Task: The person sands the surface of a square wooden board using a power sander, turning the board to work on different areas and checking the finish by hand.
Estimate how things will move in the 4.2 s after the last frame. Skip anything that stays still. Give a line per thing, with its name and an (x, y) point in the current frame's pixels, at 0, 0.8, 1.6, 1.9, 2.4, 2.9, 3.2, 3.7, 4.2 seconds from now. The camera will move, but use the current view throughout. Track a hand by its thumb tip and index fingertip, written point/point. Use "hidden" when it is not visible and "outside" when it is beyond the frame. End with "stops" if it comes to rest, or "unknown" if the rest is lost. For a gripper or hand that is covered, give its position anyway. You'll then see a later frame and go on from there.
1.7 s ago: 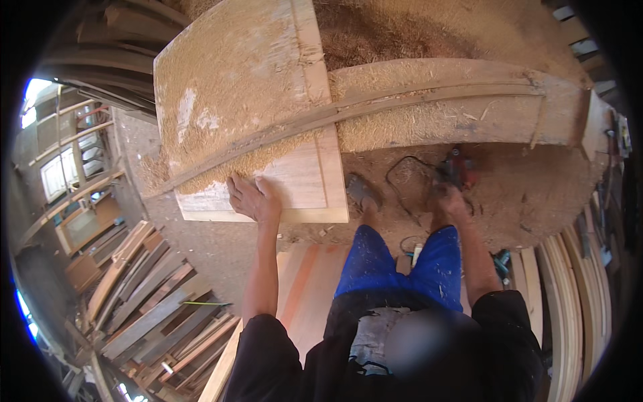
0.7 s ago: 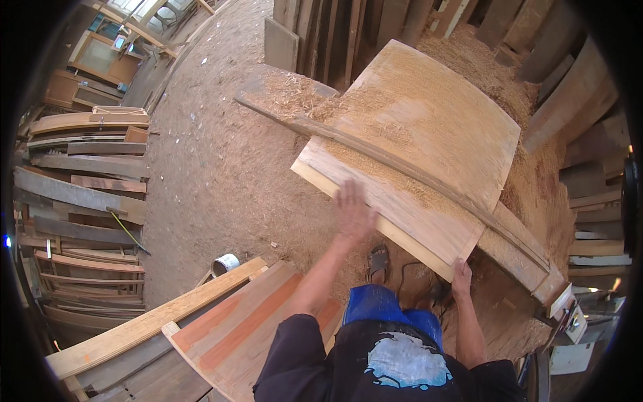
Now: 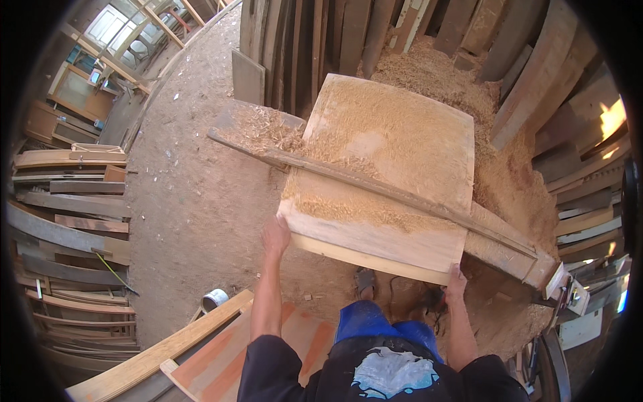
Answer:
square wooden board: (382, 171) (377, 187) (387, 184) (389, 182) (387, 183) (426, 195) (410, 185) stops
long wooden strip: (382, 189) (382, 189) (382, 189) (382, 189) (382, 189) (382, 189) (400, 196) (398, 208) (403, 182)
left hand: (281, 217)/(275, 219) (307, 264)/(309, 254) (285, 224)/(281, 223) (283, 222)/(277, 225) (336, 250)/(312, 239) (448, 309)/(454, 284) (416, 283)/(420, 280) (343, 251)/(347, 244) (346, 252)/(346, 247)
right hand: (457, 264)/(448, 270) (471, 260)/(463, 264) (454, 282)/(463, 267) (448, 292)/(441, 296) (460, 296)/(457, 302) (485, 261)/(484, 260) (496, 246)/(507, 235) (490, 253)/(498, 243) (521, 271)/(524, 266)

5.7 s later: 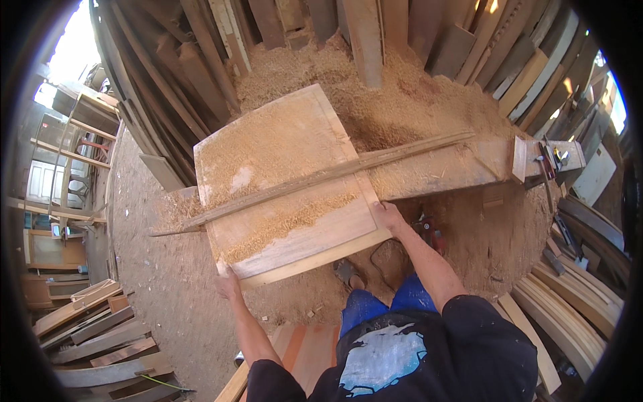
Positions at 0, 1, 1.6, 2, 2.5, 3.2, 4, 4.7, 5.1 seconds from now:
square wooden board: (286, 184) (333, 240) (304, 297) (308, 316) (319, 352) (320, 391) outside outside outside
left hand: (226, 268)/(214, 277) (307, 334)/(312, 335) (298, 380)/(306, 375) (312, 399)/(318, 394) outside outside unknown
right hand: (374, 203)/(374, 210) (432, 213)/(435, 216) (398, 239)/(406, 243) (395, 249)/(405, 248) (393, 264)/(399, 263) unknown

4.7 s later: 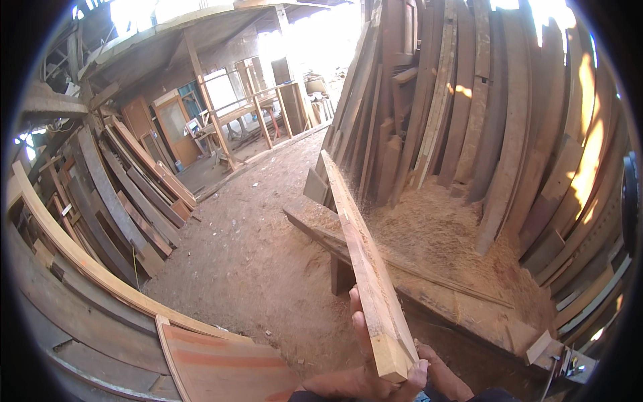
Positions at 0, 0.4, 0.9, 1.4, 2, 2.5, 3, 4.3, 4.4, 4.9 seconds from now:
square wooden board: (376, 276) (373, 280) (358, 286) (342, 291) (301, 302) (341, 296) (347, 299) (351, 352) (351, 350) (354, 356)

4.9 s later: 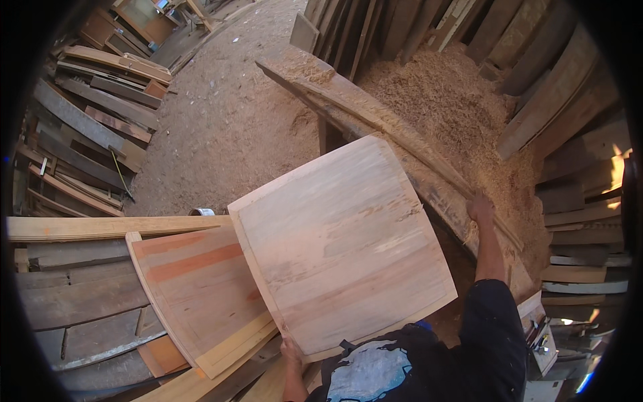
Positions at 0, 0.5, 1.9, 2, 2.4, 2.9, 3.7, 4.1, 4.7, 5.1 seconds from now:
square wooden board: (342, 246) (344, 210) (381, 141) (388, 147) (388, 143) (393, 144) (395, 139) (392, 144) stops
long wooden strip: (407, 146) (394, 158) (380, 161) (402, 183) (425, 188) (431, 185) stops
small wooden stick: (513, 280) (513, 280) (513, 280) (513, 280) (513, 280) (513, 280) (498, 293) (518, 292) hidden hidden
left hand: (284, 334)/(292, 334) (292, 298)/(300, 297) (338, 190)/(323, 194) (349, 210)/(332, 199) (333, 211)/(319, 194) (326, 179)/(323, 190) (369, 209)/(369, 210) (368, 225)/(359, 218) (396, 173)/(397, 168) (396, 166)/(398, 163)
right hand: (469, 201)/(480, 191) (458, 223)/(467, 216) (452, 214)/(459, 218) (465, 215)/(468, 220) (471, 199)/(475, 203) (476, 199)/(481, 201) (492, 302)/(491, 304) (507, 298)/(508, 303) (407, 308)/(409, 309) (404, 295)/(409, 298)

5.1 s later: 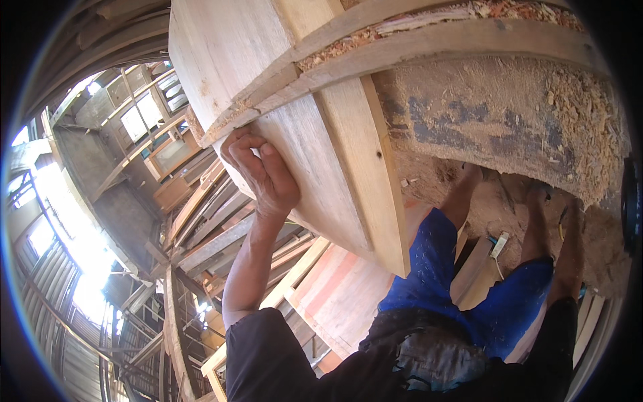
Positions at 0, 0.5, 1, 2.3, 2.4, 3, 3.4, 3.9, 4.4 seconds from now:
red power sander: (574, 190) (572, 190) (538, 215) (386, 305) (379, 307) (380, 284) (348, 268) (297, 237) (256, 205)
left hand: (267, 148)/(264, 140) (281, 194)/(264, 189) (277, 166)/(291, 153) (424, 314)/(423, 288) (420, 313)/(417, 288) (433, 287)/(418, 262) (397, 279)/(392, 249) (336, 249)/(333, 226) (286, 214)/(288, 201)
right hand: (567, 177)/(576, 176) (576, 194)/(589, 189) (546, 230)/(561, 224) (373, 360)/(405, 327) (364, 364)/(399, 331) (371, 354)/(405, 318) (341, 327)/(376, 295) (297, 281)/(324, 253) (254, 236)/(273, 219)

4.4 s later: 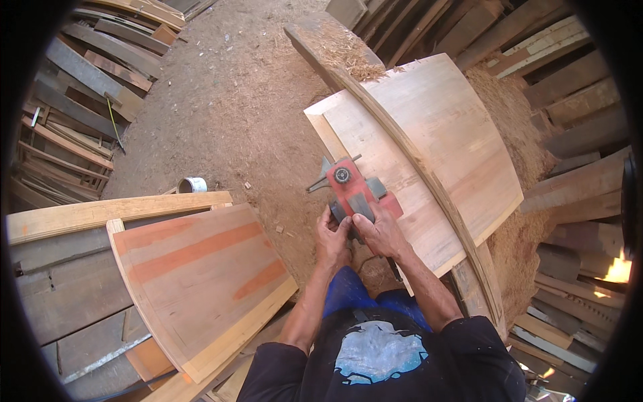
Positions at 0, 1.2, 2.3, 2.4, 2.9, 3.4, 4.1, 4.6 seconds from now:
red power sander: (357, 193) (281, 99) (399, 286) (408, 300) (434, 316) (418, 326) (425, 325) (430, 325)
left hand: (350, 217)/(341, 203) (286, 134)/(278, 127) (385, 200)/(367, 175) (384, 191)/(363, 166) (372, 176)/(356, 154) (366, 191)/(351, 172) (356, 186)/(339, 166) (358, 185)/(344, 168)
right hand: (355, 217)/(365, 220) (283, 125)/(295, 135) (363, 296)/(369, 295) (370, 301)/(375, 303) (417, 316)/(416, 317) (425, 313)/(423, 317) (410, 311)/(408, 314) (417, 310)/(415, 308)

